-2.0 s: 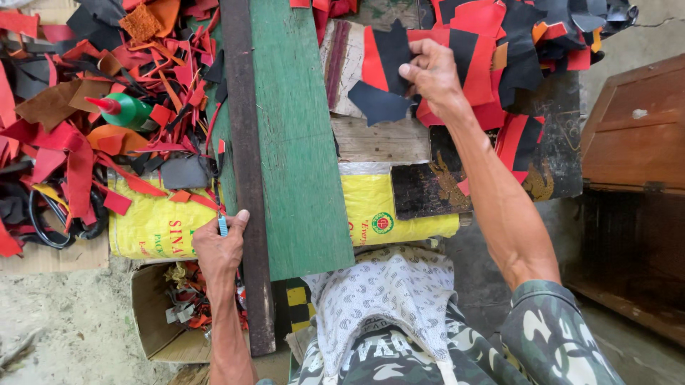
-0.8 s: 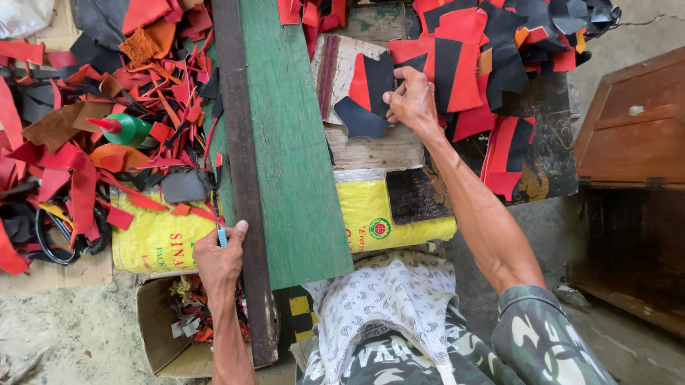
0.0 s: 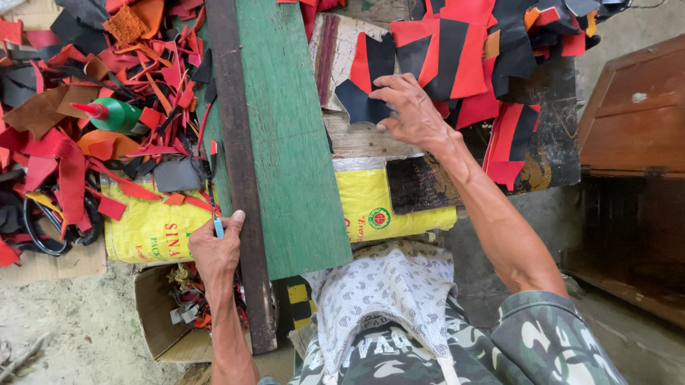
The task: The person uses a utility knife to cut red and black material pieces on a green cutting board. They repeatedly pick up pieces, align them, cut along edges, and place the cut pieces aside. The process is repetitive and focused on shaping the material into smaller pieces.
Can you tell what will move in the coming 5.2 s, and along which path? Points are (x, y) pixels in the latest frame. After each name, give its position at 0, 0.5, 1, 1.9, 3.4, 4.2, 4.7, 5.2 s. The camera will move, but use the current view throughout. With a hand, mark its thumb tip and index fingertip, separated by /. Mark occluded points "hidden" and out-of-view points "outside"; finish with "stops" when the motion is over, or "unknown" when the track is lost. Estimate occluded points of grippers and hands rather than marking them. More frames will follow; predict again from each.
small black leather piece: (361, 104) (360, 105) (360, 104) (363, 101) (364, 88) (361, 100) stops
left hand: (239, 213)/(235, 228) (238, 213)/(235, 229) (238, 213)/(235, 228) (238, 213)/(235, 228) (239, 213)/(235, 229) (240, 213)/(237, 229) (240, 213)/(236, 228) (251, 221)/(247, 230)
right hand: (383, 129)/(374, 96) (384, 94)/(391, 65) (384, 77)/(393, 68) (387, 78)/(400, 64) (396, 96)/(383, 84) (375, 125)/(376, 100) (385, 88)/(399, 70) (385, 85)/(418, 40)

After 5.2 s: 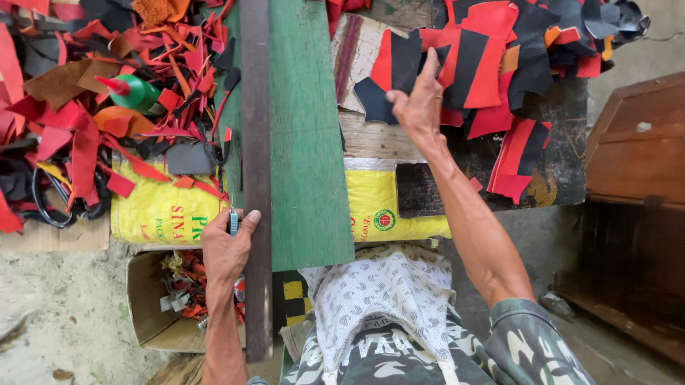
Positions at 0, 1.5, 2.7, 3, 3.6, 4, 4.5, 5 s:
blue utility knife: (233, 221) (224, 174) stops
red-and-black leather piece: (396, 60) (364, 94) (366, 109) (405, 96) (391, 111) stops
small black leather piece: (375, 102) (329, 126) (334, 143) (316, 144) (345, 138) stops
left hand: (256, 213)/(251, 221) (318, 154)/(294, 129) (339, 162)/(320, 160) (328, 163)/(323, 155) (350, 138)/(349, 122) stops
right hand: (399, 91)/(436, 50) (362, 122)/(359, 108) (349, 138)/(354, 125) (386, 122)/(391, 104) (371, 122)/(378, 115) (371, 123)/(380, 110) (370, 123)/(377, 113) (370, 123)/(374, 116)

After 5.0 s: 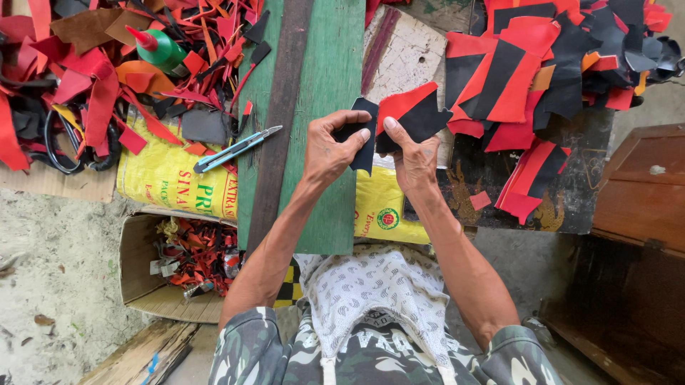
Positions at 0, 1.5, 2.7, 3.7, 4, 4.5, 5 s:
small black leather piece: (361, 133) (358, 136) (352, 139) (349, 140) (348, 136) stops
left hand: (366, 133)/(368, 116) (365, 118)/(365, 108) (362, 126)/(361, 110) (359, 131)/(358, 108) (360, 129)/(360, 109) (359, 139)/(358, 106) (360, 139)/(361, 110)
right hand: (390, 122)/(395, 115) (384, 124)/(394, 110) (377, 130)/(386, 111) (371, 132)/(380, 113) (371, 129)/(380, 121) (374, 135)/(381, 115) (370, 136)/(375, 122)

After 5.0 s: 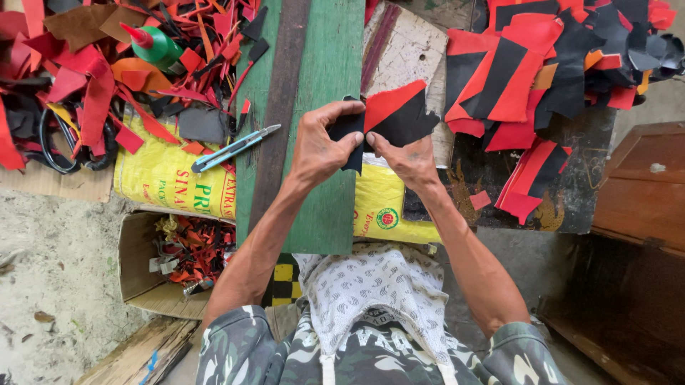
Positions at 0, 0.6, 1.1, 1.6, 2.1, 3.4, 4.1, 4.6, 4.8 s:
blue utility knife: (234, 149) (234, 149) (234, 149) (234, 149) (234, 149) (234, 233) (254, 265) (292, 253) (289, 253)
long dark metal straightedge: (278, 111) (278, 111) (278, 111) (278, 111) (278, 111) (277, 128) (294, 151) (318, 138) (317, 137)
red-and-black leather piece: (399, 112) (401, 110) (399, 114) (395, 97) (398, 93) (337, 71) (332, 66) stops
small black leather piece: (348, 130) (345, 129) (347, 127) (348, 118) (356, 127) (337, 114) (335, 112) stops
left hand: (360, 138)/(360, 108) (357, 140)/(358, 106) (358, 136)/(359, 103) (360, 133)/(359, 129) (358, 132)/(339, 108) (259, 230)/(235, 225) (278, 253)/(287, 258) (312, 241)/(301, 256) (308, 239)/(307, 253)
right hand: (370, 135)/(375, 121) (369, 141)/(374, 123) (365, 138)/(374, 125) (371, 128)/(369, 138) (372, 129)/(371, 135) (361, 104)/(361, 91) (359, 116)/(357, 96) (352, 108)/(351, 97) (353, 109)/(349, 99)

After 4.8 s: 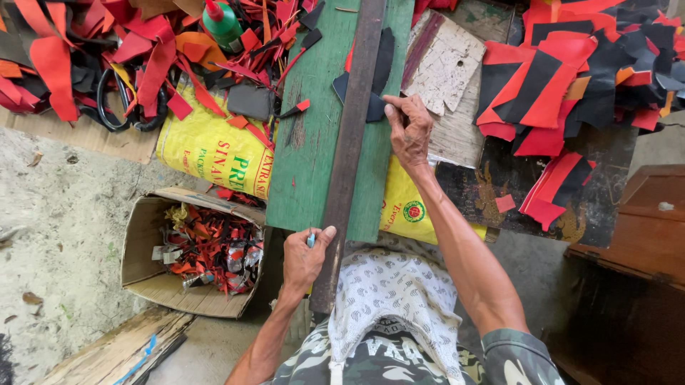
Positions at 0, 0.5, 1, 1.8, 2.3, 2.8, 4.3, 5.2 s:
blue utility knife: (311, 240) (269, 226) (276, 175) (281, 155) stops
long dark metal straightedge: (351, 130) (325, 129) (332, 103) stops
red-and-black leather piece: (380, 60) (378, 68) (398, 77) (375, 163) (376, 131) hidden (436, 90) (439, 102)
small black leather piece: (370, 105) (373, 110) (404, 117) (416, 130) (454, 114) outside (442, 53) (449, 70)
left hand: (331, 228)/(328, 243) (288, 213)/(285, 222) (289, 182)/(273, 162) (393, 169)/(390, 159) (375, 121)/(379, 122) (316, 8)/outside (422, 60)/(430, 39) (431, 73)/(435, 65)
right hand: (389, 108)/(387, 97) (403, 106)/(397, 102) (414, 114)/(417, 103) (417, 117)/(410, 115) (460, 106)/(455, 87) outside (450, 121)/(454, 111) (449, 146)/(457, 130)

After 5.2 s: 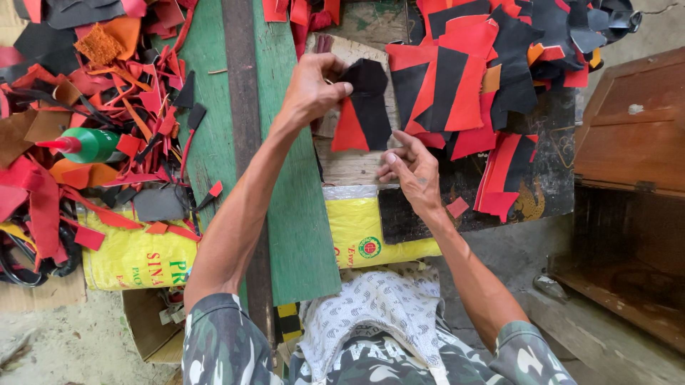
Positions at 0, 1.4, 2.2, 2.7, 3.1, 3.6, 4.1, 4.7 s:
red-and-black leather piece: (362, 123) (356, 85) (362, 83) stops
small black leather piece: (364, 78) (350, 126) (360, 126) stops
left hand: (346, 88)/(348, 76) (334, 131)/(332, 111) (341, 131)/(342, 109) (339, 131)/(340, 109) (322, 117)/(323, 107) (343, 114)/(334, 121) (343, 117)/(335, 128) (342, 116)/(334, 130)
right hand: (391, 156)/(396, 132) (411, 71)/(392, 46) (402, 80)/(390, 62) (365, 127)/(369, 97) (368, 149)/(368, 99) (371, 146)/(372, 95) (374, 147)/(383, 98) (378, 149)/(374, 126)

